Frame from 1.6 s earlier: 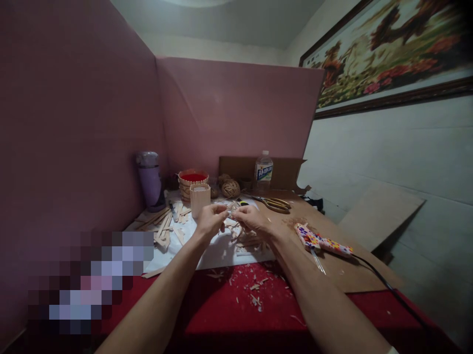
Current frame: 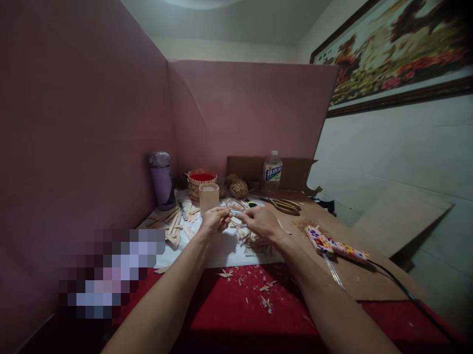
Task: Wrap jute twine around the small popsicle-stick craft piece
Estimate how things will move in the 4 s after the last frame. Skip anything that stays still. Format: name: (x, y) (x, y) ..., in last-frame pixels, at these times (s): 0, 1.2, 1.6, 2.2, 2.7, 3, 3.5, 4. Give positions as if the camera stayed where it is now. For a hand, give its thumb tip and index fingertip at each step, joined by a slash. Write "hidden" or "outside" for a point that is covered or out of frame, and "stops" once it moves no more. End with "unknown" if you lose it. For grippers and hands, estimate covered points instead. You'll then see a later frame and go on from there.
small popsicle-stick craft piece: (229, 213) (243, 214) (238, 212) (239, 214) (232, 215) (234, 211) (240, 214) (241, 215)
jute twine strand: (236, 212) (246, 224) (241, 209) (242, 212) (233, 219) (238, 208) (242, 219) (243, 222)
left hand: (233, 211)/(231, 214) (243, 219)/(246, 224) unknown
right hand: (240, 217)/(245, 226) (244, 213)/(248, 220) (242, 215)/(247, 221) (245, 216)/(246, 224) (235, 222)/(237, 229) (241, 206)/(239, 212) (238, 216)/(245, 224) (240, 213)/(246, 220)

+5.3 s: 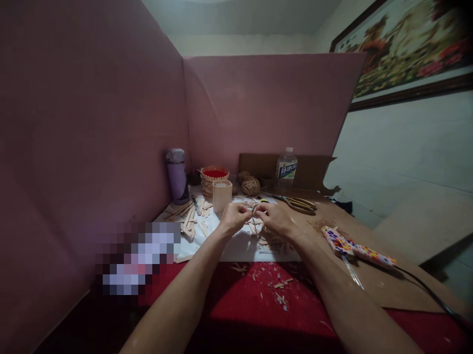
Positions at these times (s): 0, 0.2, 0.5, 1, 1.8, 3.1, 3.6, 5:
jute twine strand: (254, 214) (251, 208) (246, 216) (253, 206) (259, 217) (255, 208) (245, 205) (245, 207)
left hand: (253, 213)/(252, 219) (250, 211)/(249, 216) (247, 208)/(246, 211) (255, 208)/(253, 211) (256, 212)/(258, 217) (256, 210)/(253, 215) (247, 207)/(245, 209) (246, 210)/(244, 210)
right hand: (257, 212)/(256, 217) (253, 210)/(256, 217) (246, 219)/(249, 227) (251, 208)/(253, 217) (256, 207)/(265, 214) (258, 210)/(257, 214) (249, 218)/(248, 224) (249, 218)/(248, 223)

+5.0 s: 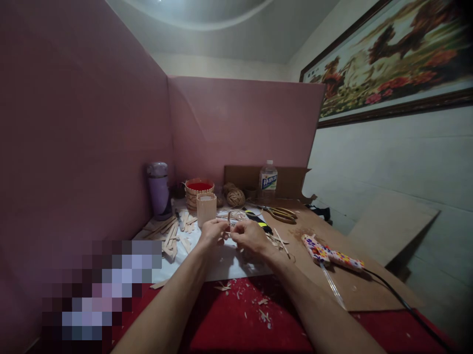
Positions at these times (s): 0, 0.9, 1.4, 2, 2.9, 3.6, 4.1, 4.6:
small popsicle-stick craft piece: (228, 228) (234, 224) (242, 226) (229, 224) (201, 205) (190, 210) (239, 220) (238, 223)
jute twine strand: (230, 221) (237, 222) (243, 236) (232, 228) (225, 224) (218, 218) (242, 225) (241, 229)
left hand: (230, 224)/(229, 225) (237, 223)/(236, 228) (241, 230)/(243, 235) (230, 221)/(230, 227) (211, 202)/(210, 210) (197, 202)/(197, 209) (243, 217)/(243, 220) (242, 222)/(241, 226)
right hand: (233, 233)/(233, 239) (235, 227)/(239, 233) (239, 224)/(245, 228) (236, 230)/(240, 235) (245, 241)/(250, 245) (244, 230)/(250, 236) (241, 219)/(244, 227) (241, 224)/(244, 233)

